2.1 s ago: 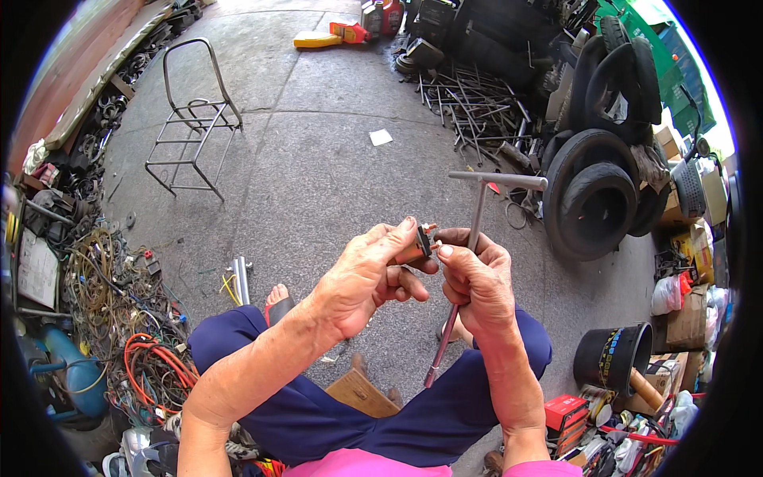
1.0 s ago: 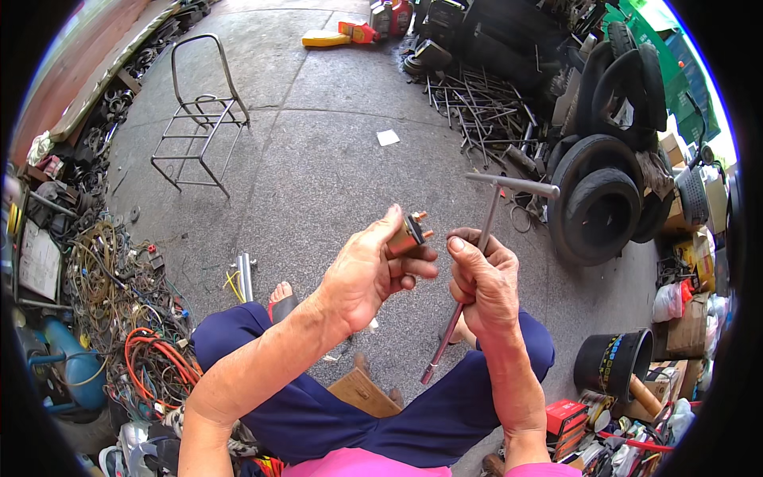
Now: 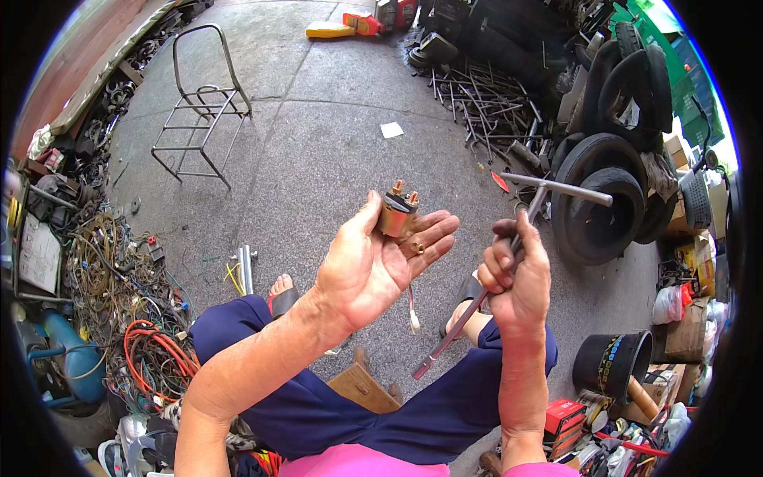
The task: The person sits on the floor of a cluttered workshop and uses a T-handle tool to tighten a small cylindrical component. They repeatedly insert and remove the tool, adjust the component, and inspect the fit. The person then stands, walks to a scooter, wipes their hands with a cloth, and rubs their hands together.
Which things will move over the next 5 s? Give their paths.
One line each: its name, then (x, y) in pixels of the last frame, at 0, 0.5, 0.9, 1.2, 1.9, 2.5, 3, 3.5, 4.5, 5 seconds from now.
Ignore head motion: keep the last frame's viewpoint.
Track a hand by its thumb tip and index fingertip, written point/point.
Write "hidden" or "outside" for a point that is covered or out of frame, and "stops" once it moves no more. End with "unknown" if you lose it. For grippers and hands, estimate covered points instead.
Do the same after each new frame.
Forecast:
T-handle socket wrench: (507, 255) (503, 252) (466, 266) (488, 258) (493, 258) (494, 259) (481, 264) (482, 263) (478, 263) (476, 261)
brass cylindrical solenoid with wire: (397, 215) (403, 220) (410, 229) (415, 228) (433, 242) (434, 241) (423, 248) (423, 248) (420, 248) (409, 240)
small brass nut: (418, 248) (422, 254) (433, 253) (440, 252) (459, 249) (457, 248) (444, 254) (445, 253) (442, 253) hidden
left hand: (374, 194)/(426, 203) (380, 196)/(433, 209) (389, 204)/(444, 216) (394, 199)/(436, 218) (418, 210)/(445, 230) (424, 213)/(440, 230) (416, 217)/(436, 230) (413, 216)/(430, 232) (414, 216)/(427, 235) (435, 244)/(427, 231)
right hand: (529, 215)/(500, 230) (468, 253)/(468, 240) (423, 273)/(424, 255) (457, 253)/(448, 244) (475, 249)/(463, 245) (472, 249)/(464, 244) (460, 252)/(448, 251) (460, 251)/(449, 250) (457, 249)/(448, 252) (451, 252)/(442, 254)

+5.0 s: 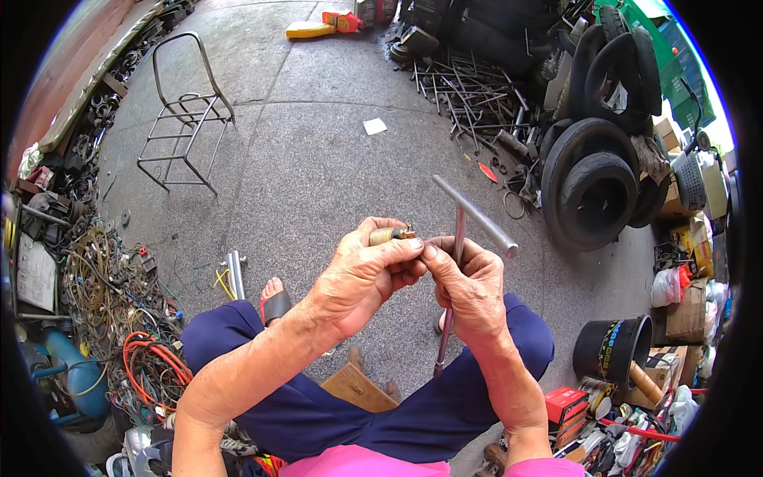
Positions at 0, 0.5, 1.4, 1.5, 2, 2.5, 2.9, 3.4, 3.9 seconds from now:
brass cylindrical solenoid with wire: (387, 238) (391, 241) (392, 241) (392, 241) (403, 251) (406, 248) (405, 252) (407, 252) (417, 258)
left hand: (413, 241)/(406, 227) (416, 243)/(409, 234) (414, 250)/(409, 238) (415, 249)/(408, 238) (404, 234)/(414, 242) (402, 221)/(415, 239) (400, 214)/(427, 254) (405, 220)/(424, 254) (419, 231)/(421, 257)
right hand: (431, 249)/(422, 251) (434, 248)/(422, 250) (436, 244)/(426, 248) (435, 245)/(426, 248) (427, 249)/(425, 247) (430, 246)/(429, 241) (431, 245)/(429, 239) (432, 250)/(430, 242) (444, 248)/(438, 244)

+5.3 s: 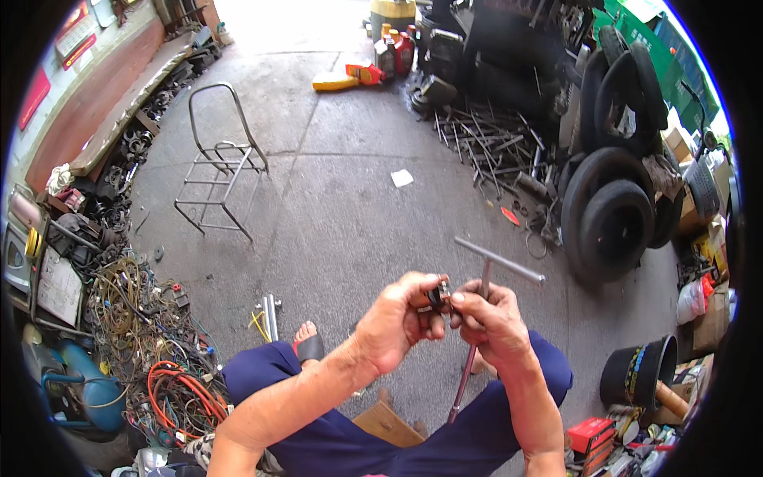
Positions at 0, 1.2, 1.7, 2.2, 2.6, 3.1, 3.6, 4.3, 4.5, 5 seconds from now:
T-handle socket wrench: (483, 298) (479, 301) (476, 302) (478, 309) (484, 314) (479, 320) (472, 313) (498, 320) (491, 319) (501, 318)
brass cylindrical solenoid with wire: (433, 297) (431, 301) (433, 299) (426, 298) (429, 299) (423, 301) (421, 286) (430, 291) (430, 289) (440, 292)
left hand: (430, 276)/(445, 287) (429, 279)/(446, 293) (430, 278)/(447, 292) (423, 274)/(443, 294) (427, 274)/(438, 296) (418, 273)/(436, 295) (409, 265)/(430, 290) (423, 264)/(441, 286) (420, 265)/(444, 286) (434, 275)/(443, 280)
right hand: (458, 294)/(453, 300) (461, 293)/(454, 290) (459, 294)/(449, 290) (446, 300)/(447, 288) (448, 298)/(446, 291) (446, 299)/(443, 289) (443, 293)/(438, 284) (458, 289)/(455, 279) (455, 290)/(451, 279) (461, 290)/(458, 284)

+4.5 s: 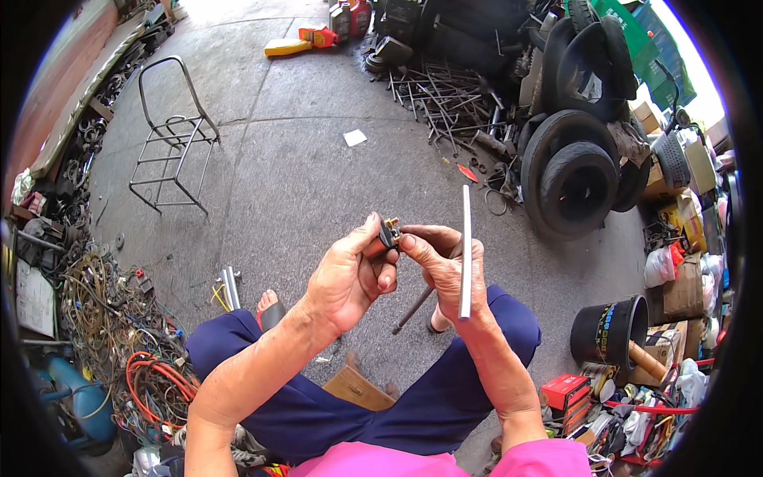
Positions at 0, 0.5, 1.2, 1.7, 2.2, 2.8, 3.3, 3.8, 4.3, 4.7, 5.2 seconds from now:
T-handle socket wrench: (448, 270) (459, 269) (526, 236) (540, 217) (537, 216) (539, 193) (540, 209) (533, 212) (533, 201) (529, 191) (537, 198)
brass cylindrical solenoid with wire: (381, 240) (391, 242) (369, 244) (367, 236) (376, 244) (365, 226) (367, 229) (371, 241) (373, 246) (372, 251) (380, 256)
left hand: (369, 215)/(395, 236) (383, 225)/(395, 230) (367, 223)/(381, 233) (376, 228)/(370, 219) (388, 234)/(381, 229) (374, 210)/(374, 212) (372, 213)/(375, 219) (377, 227)/(378, 231) (381, 228)/(387, 234) (380, 234)/(386, 241) (386, 238)/(394, 247)
right hand: (406, 239)/(403, 229) (414, 240)/(411, 234) (633, 173)/(594, 186) (686, 163)/(667, 172) (659, 146)/(623, 144) (654, 151)/(597, 163) (679, 176)/(617, 172) (657, 166)/(607, 162) (631, 173)/(618, 151) (622, 160)/(599, 124) (627, 159)/(605, 136)

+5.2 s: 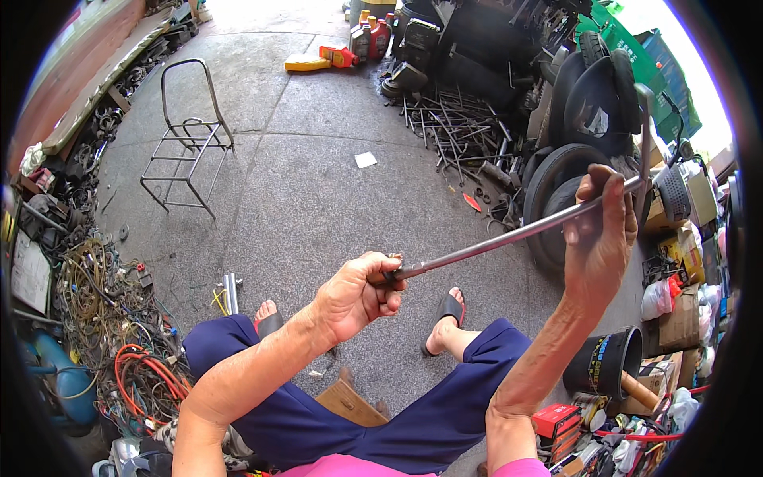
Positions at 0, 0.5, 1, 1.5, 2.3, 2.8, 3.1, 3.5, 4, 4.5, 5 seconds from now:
T-handle socket wrench: (534, 228) (535, 225) (527, 214) (521, 217) (523, 216) (527, 217) (525, 220) (527, 220) (544, 228) (551, 222) (548, 218)
brass cylindrical solenoid with wire: (384, 275) (380, 274) (370, 259) (366, 259) (369, 259) (367, 259) (368, 259) (371, 258) (375, 255) (377, 256) (382, 258)
left hand: (391, 259)/(397, 268) (387, 255)/(396, 267) (369, 235)/(385, 252) (367, 236)/(381, 251) (371, 235)/(385, 252) (369, 236)/(382, 252) (369, 235)/(383, 252) (372, 232)/(387, 253) (375, 230)/(391, 247) (375, 233)/(395, 249) (379, 236)/(394, 246)
right hand: (619, 193)/(601, 171) (616, 191)/(605, 170) (593, 182)/(583, 168) (593, 192)/(579, 166) (595, 183)/(584, 169) (595, 188)/(582, 174) (601, 188)/(584, 178) (602, 186)/(592, 177) (639, 195)/(626, 183) (649, 199)/(632, 183) (644, 196)/(625, 182)

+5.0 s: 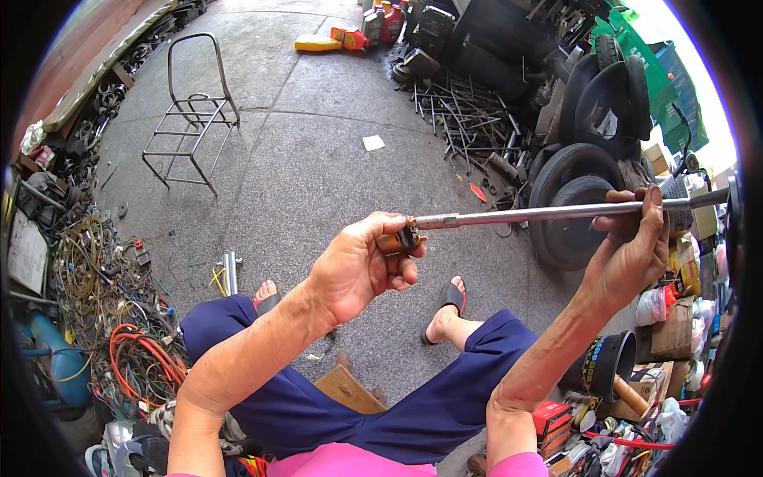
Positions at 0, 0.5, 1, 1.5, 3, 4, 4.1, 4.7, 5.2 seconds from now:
T-handle socket wrench: (566, 212) (569, 207) (547, 195) (521, 197) (525, 194) (521, 218) (519, 219) (522, 188) (520, 195)
brass cylindrical solenoid with wire: (398, 241) (399, 232) (381, 216) (366, 199) (374, 210) (322, 197) (327, 199) (395, 254) (391, 260)
left hand: (396, 218)/(411, 229) (391, 217)/(407, 211) (396, 216)/(393, 198) (400, 201)/(374, 179) (408, 220)/(369, 185) (342, 161)/(337, 184) (347, 164)/(343, 188) (399, 205)/(409, 249) (394, 214)/(403, 258)
right hand: (660, 199)/(642, 184) (661, 202)/(647, 184) (638, 182)/(615, 172) (618, 184)/(605, 197) (628, 176)/(616, 160) (679, 228)/(657, 194) (682, 223)/(662, 202) (609, 150)/(586, 135) (578, 157)/(561, 161)

